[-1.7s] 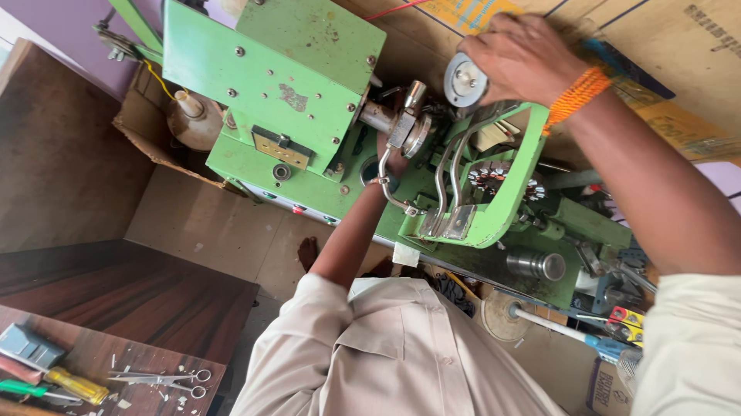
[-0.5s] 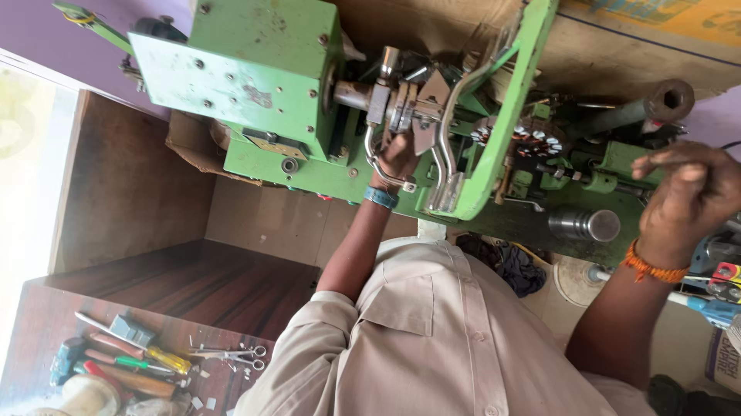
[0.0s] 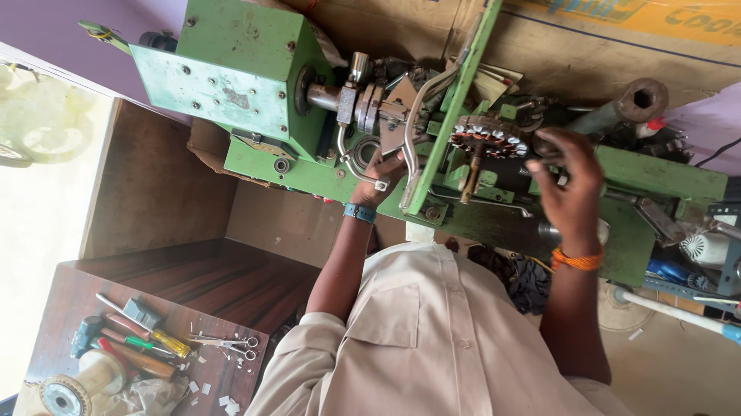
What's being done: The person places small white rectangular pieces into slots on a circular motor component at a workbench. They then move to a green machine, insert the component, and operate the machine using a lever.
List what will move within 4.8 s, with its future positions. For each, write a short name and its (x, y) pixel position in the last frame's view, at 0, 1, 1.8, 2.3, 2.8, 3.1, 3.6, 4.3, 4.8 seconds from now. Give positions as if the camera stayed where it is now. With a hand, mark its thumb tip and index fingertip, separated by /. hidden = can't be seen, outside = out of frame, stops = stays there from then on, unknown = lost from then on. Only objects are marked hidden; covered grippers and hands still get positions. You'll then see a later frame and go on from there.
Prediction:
circular motor stator with copper windings: (491, 136) (491, 136) (491, 136) (490, 135) (490, 129) (484, 125) (477, 124) (478, 131) (488, 140)
left hand: (399, 153)/(401, 134) (357, 149)/(362, 136) (435, 140)/(437, 122) (449, 142)/(446, 127) (453, 130)/(461, 122) (463, 137)/(469, 125) (454, 132)/(446, 103) (448, 162)/(443, 124) (334, 151)/(346, 133)
right hand: (532, 161)/(540, 140) (534, 194)/(531, 190) (564, 132)/(561, 132) (519, 144)/(530, 123) (485, 148)/(494, 102) (487, 138)/(499, 104) (480, 132)/(491, 97) (490, 139)/(496, 110) outside

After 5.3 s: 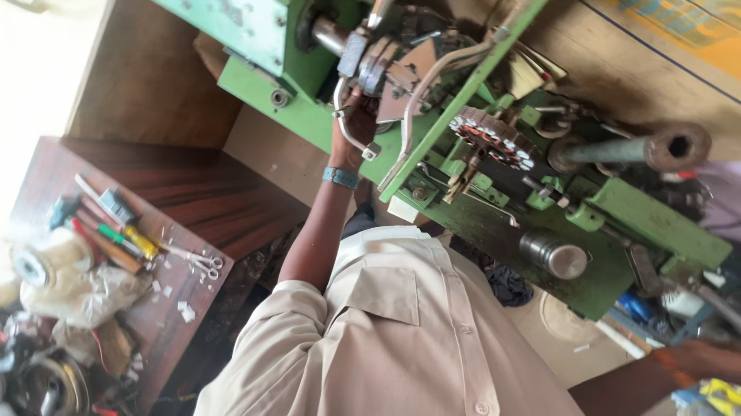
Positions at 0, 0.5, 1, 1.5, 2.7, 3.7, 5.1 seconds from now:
round metal disc fixture: hidden hidden hidden hidden (435, 47) (423, 249) (482, 235)
shiny steel cylinder: (553, 255) (545, 254) (572, 296) (643, 154) (604, 180) stops
L-shaped hex key: hidden hidden hidden hidden (576, 272) (576, 272) (537, 281)
left hand: (354, 90)/(359, 83) (350, 88)/(378, 81) (371, 92)/(390, 95) (409, 116)/(410, 85) (445, 62)/(448, 76) (396, 225)/(431, 231) (473, 247)/(488, 224)
right hand: outside (523, 250)/(573, 244) (548, 301)/(620, 316) (661, 160)/outside (573, 307)/(572, 307) (416, 276)/(424, 252) (530, 285)/(538, 269)

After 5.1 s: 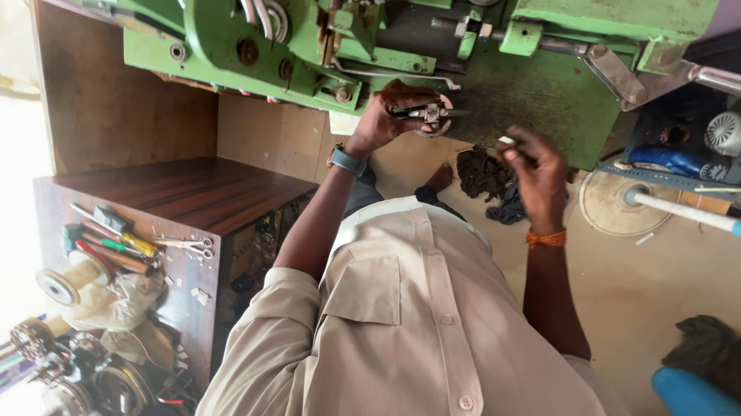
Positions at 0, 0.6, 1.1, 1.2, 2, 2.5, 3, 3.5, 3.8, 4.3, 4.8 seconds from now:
round metal disc fixture: (432, 114) (440, 123) (437, 116) (436, 115) (445, 118) (445, 114) (451, 121) (449, 120) (453, 120) (444, 119) (423, 128)
L-shaped hex key: (507, 141) (494, 170) (474, 172) (467, 165) (461, 143) (473, 145) (475, 137) (475, 129) (477, 133) (498, 121) (505, 109)
left hand: (427, 132)/(435, 99) (431, 118)/(462, 113) (438, 124)/(453, 93) (439, 123)/(453, 97) (454, 138)/(470, 107) (445, 148)/(465, 102) (444, 152)/(465, 117) (443, 151)/(462, 121) (451, 149)/(467, 126) (468, 138)/(482, 111) (475, 132)/(482, 100)
right hand: (508, 153)/(512, 132) (504, 149)/(503, 148) (485, 148)/(484, 149) (477, 138)/(475, 143) (471, 137)/(464, 149) (487, 154)/(492, 156) (486, 141)/(484, 146) (488, 133)/(487, 137) (488, 143)/(485, 134) (512, 130)/(509, 114) (512, 111)/(521, 128)

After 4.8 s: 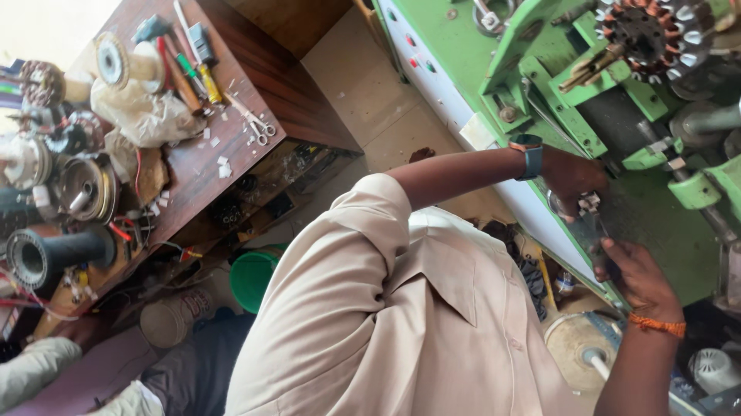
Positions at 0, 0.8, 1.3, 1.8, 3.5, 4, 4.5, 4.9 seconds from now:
small flat metal piece: hidden hidden hidden hidden hidden hidden (225, 94) (389, 146)
left hand: (572, 229)/(599, 210) (596, 231)/(633, 195) (623, 228)/(629, 192) (660, 195)/(628, 179) (207, 111)/(208, 105) (204, 110)/(207, 108) (222, 91)/(229, 92) (381, 146)/(388, 146)
right hand: (601, 233)/(592, 250) (643, 224)/(640, 229) (638, 224)/(639, 223) (610, 212)/(615, 209) unknown

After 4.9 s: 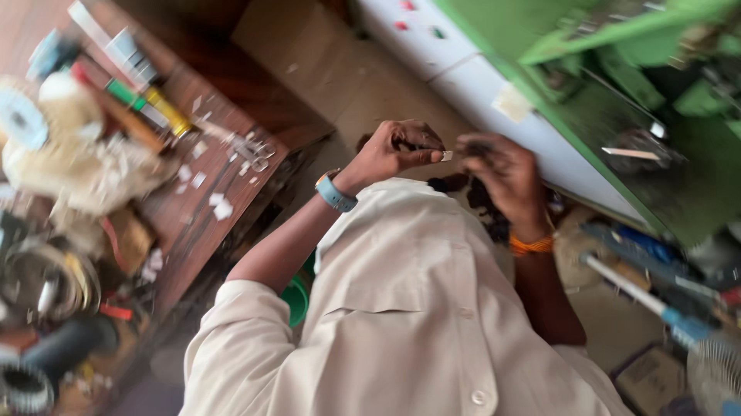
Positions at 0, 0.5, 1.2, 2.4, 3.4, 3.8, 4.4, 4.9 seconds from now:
small flat metal piece: (447, 155) (519, 162) (587, 189) (566, 198) (545, 209) hidden hidden hidden
left hand: (440, 158)/(442, 153) (514, 172)/(521, 159) (566, 180)/(604, 189) (551, 201)/(553, 186) (538, 211)/(531, 195) (536, 207)/(537, 203) (547, 234)/(542, 229) (626, 383)/(636, 380)
right hand: (471, 162)/(469, 144) (520, 167)/(525, 164) (590, 192)/(594, 172) (575, 206)/(652, 178) (554, 231)/(569, 206) (527, 237)/(522, 233) (475, 316)/(466, 309) outside/(507, 408)

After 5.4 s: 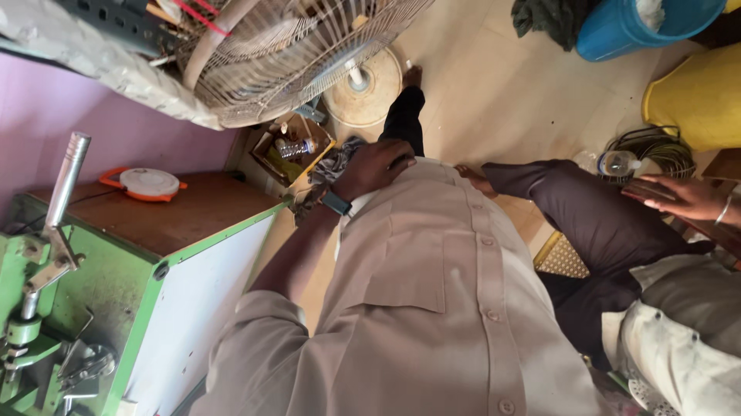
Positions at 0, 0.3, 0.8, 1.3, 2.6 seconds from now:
left hand: (415, 164)/(411, 156) (406, 141)/(400, 134) (303, 212)/(300, 211) (287, 319)/(289, 321) (297, 306)/(297, 306)
right hand: (538, 224)/(530, 221) (521, 222)/(514, 219) (491, 233)/(485, 232) (438, 181)/(438, 180) (387, 242)/(386, 246)

